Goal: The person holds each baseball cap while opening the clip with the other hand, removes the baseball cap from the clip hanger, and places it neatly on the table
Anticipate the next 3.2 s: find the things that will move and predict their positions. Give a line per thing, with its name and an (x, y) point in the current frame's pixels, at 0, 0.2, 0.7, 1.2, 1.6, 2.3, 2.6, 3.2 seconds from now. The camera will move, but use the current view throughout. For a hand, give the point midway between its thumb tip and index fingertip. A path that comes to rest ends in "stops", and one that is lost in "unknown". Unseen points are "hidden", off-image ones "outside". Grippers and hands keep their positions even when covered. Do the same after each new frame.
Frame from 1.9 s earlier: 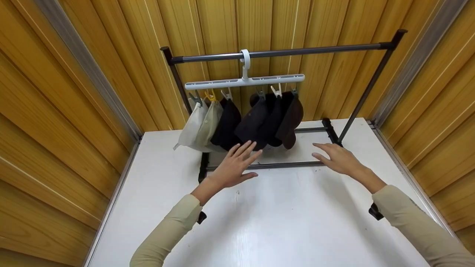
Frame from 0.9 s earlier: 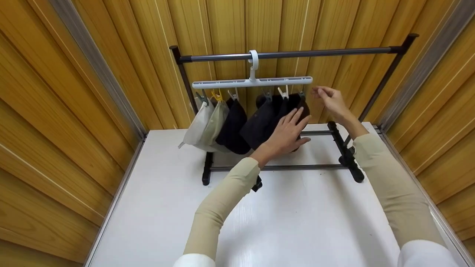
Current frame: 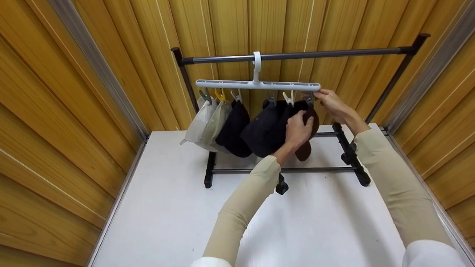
brown baseball cap: (311, 129) (312, 130) (316, 132) (317, 133) (318, 134) (318, 134) (318, 136) (314, 151)
left hand: (314, 116) (316, 116) (320, 117) (322, 118) (323, 120) (324, 120) (325, 121) (322, 132)

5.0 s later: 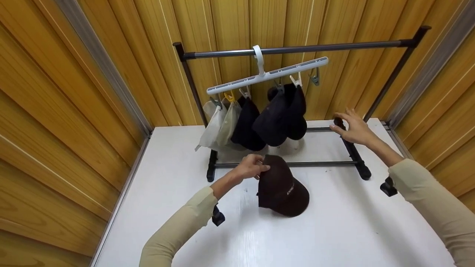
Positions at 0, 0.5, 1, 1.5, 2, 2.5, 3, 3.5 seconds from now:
brown baseball cap: (281, 188) (252, 186) (227, 184) (226, 182) (230, 193) stops
left hand: (272, 168) (229, 170) (201, 169) (196, 168) (195, 171) (220, 161) (279, 128) (299, 108)
right hand: (337, 123) (345, 133) (339, 147) (340, 149) (341, 145) (343, 135) (335, 118) (340, 104)

